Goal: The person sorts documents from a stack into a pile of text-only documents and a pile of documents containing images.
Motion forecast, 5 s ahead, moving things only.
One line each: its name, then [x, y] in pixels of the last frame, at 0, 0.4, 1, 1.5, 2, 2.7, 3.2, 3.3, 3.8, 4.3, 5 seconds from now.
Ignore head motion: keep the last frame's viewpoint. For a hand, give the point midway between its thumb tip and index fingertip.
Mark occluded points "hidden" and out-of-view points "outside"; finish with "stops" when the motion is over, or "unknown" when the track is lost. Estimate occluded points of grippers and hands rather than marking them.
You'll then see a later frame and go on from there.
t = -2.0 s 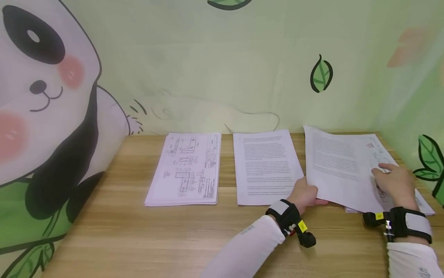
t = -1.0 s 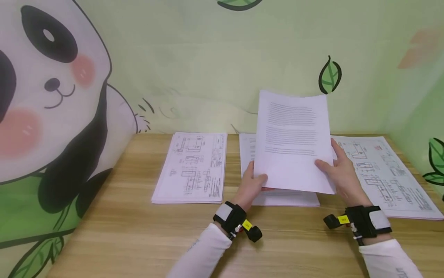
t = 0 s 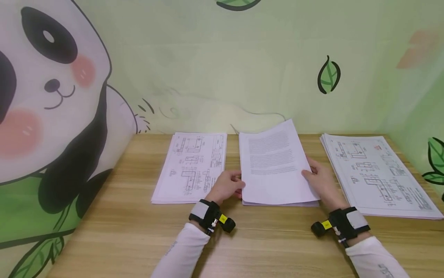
technical drawing sheet with red stamp: [375, 174] [375, 174] [375, 174] [375, 174] [375, 174] [375, 174] [375, 170] [376, 170] [376, 166] [377, 165] [366, 164]
left hand: [240, 175] [241, 178] [240, 167] [250, 163] [270, 167] [312, 183] [333, 189] [335, 190] [334, 189] [333, 188] [325, 183]
right hand: [297, 160] [296, 161] [303, 161] [350, 155] [373, 166] [381, 174] [378, 175] [377, 175] [376, 174] stops

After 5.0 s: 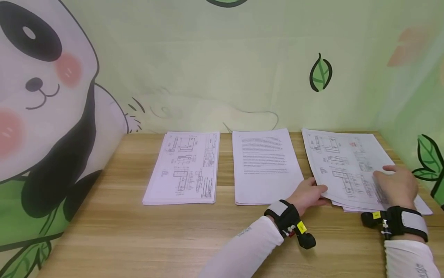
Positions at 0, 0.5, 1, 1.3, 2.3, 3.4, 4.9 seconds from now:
technical drawing sheet with red stamp: [346, 169] [335, 167] [326, 156] [314, 147] [240, 145] [187, 162] [186, 166]
left hand: [317, 181] [310, 176] [294, 169] [279, 163] [206, 156] [159, 164] [162, 158]
right hand: [366, 169] [357, 166] [344, 157] [326, 149] [264, 145] [212, 163] [217, 160]

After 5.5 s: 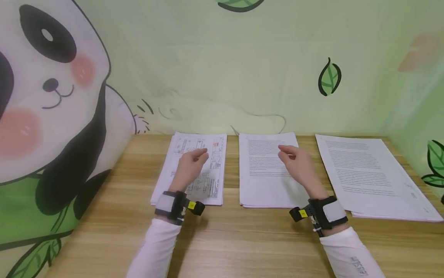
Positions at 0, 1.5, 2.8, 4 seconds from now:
text-only sheet: [369, 175] [369, 175] [363, 174] [323, 153]
left hand: [207, 151] [310, 187] [328, 191] [289, 177]
right hand: [272, 149] [367, 164] [382, 175] unknown

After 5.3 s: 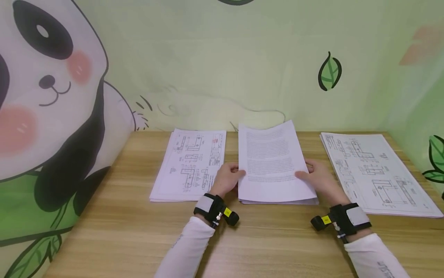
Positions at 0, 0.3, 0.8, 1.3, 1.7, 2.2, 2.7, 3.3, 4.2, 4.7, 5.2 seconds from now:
technical drawing sheet: [373, 172] [373, 172] [373, 172] [373, 172] [373, 172] [373, 172] [373, 172] [363, 170] [358, 169] [356, 162] [328, 140]
left hand: [240, 166] [239, 168] [240, 165] [242, 160] [252, 163] [273, 169] [319, 185] [328, 184] [329, 183] [324, 179] [288, 163]
right hand: [290, 164] [292, 166] [297, 170] [335, 155] [367, 159] [382, 169] [388, 169] [378, 169] [378, 166] [372, 162] [352, 145]

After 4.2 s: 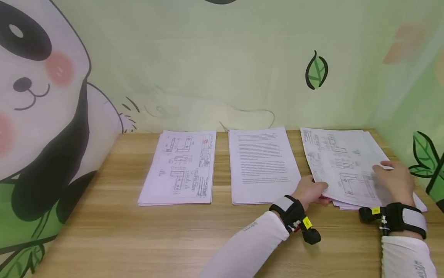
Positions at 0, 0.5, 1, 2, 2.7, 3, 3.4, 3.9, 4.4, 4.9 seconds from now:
technical drawing sheet: [343, 168] [340, 160] [314, 139] [247, 143] [197, 151] [186, 156] [181, 166] stops
left hand: [318, 180] [312, 177] [277, 163] [213, 156] [167, 158] [159, 161] [154, 169] [155, 172] [154, 163] [181, 156]
right hand: [364, 163] [358, 159] [338, 143] [266, 151] [220, 154] [212, 158] [205, 169] [204, 170] [208, 170] [247, 157]

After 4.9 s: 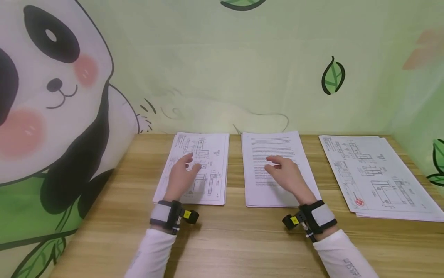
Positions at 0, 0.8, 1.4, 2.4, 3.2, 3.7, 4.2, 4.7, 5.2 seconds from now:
technical drawing sheet with red stamp: [371, 175] [371, 175] [371, 175] [359, 173] [338, 157] [297, 144] [250, 143] [210, 150] [193, 165]
left hand: [196, 157] [240, 162] [285, 174] [328, 184] [303, 174] [260, 165] [216, 156] [181, 160] [166, 170]
right hand: [260, 160] [347, 158] [384, 172] [387, 170] unknown

